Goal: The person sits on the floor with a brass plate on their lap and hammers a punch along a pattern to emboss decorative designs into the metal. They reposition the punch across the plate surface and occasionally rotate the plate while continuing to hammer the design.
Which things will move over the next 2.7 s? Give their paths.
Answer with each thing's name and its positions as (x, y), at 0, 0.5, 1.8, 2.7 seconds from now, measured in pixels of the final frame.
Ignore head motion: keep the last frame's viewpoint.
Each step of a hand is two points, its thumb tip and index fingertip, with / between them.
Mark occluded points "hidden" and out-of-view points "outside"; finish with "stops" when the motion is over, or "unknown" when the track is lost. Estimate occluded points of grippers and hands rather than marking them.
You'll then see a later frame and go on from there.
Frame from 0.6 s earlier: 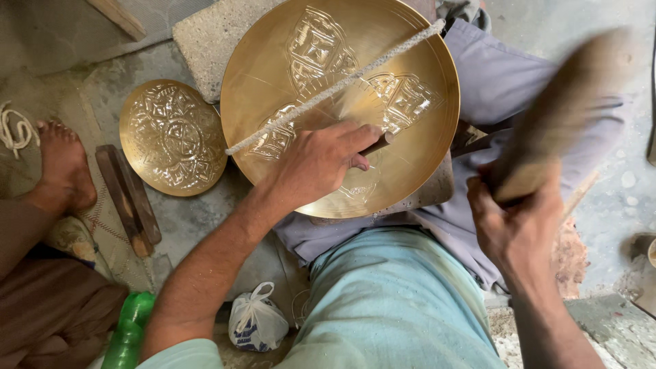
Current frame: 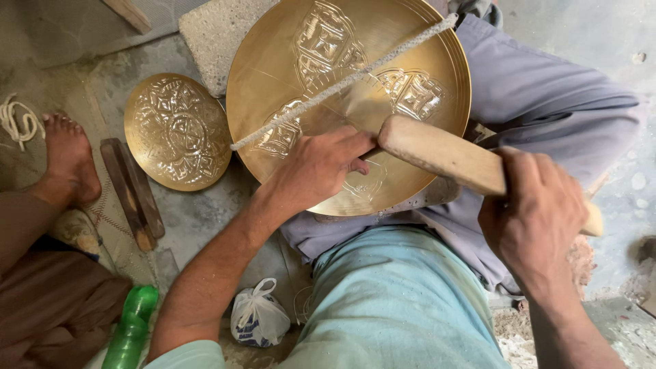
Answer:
wooden mallet stick: (482, 171) (473, 168) (342, 164) (320, 157)
left hand: (363, 163)/(375, 136) (359, 164)/(371, 138) (335, 168)/(324, 166) (340, 170)/(330, 168)
right hand: (491, 182)/(508, 152) (481, 182)/(494, 156) (380, 163)/(304, 129) (374, 157)/(308, 119)

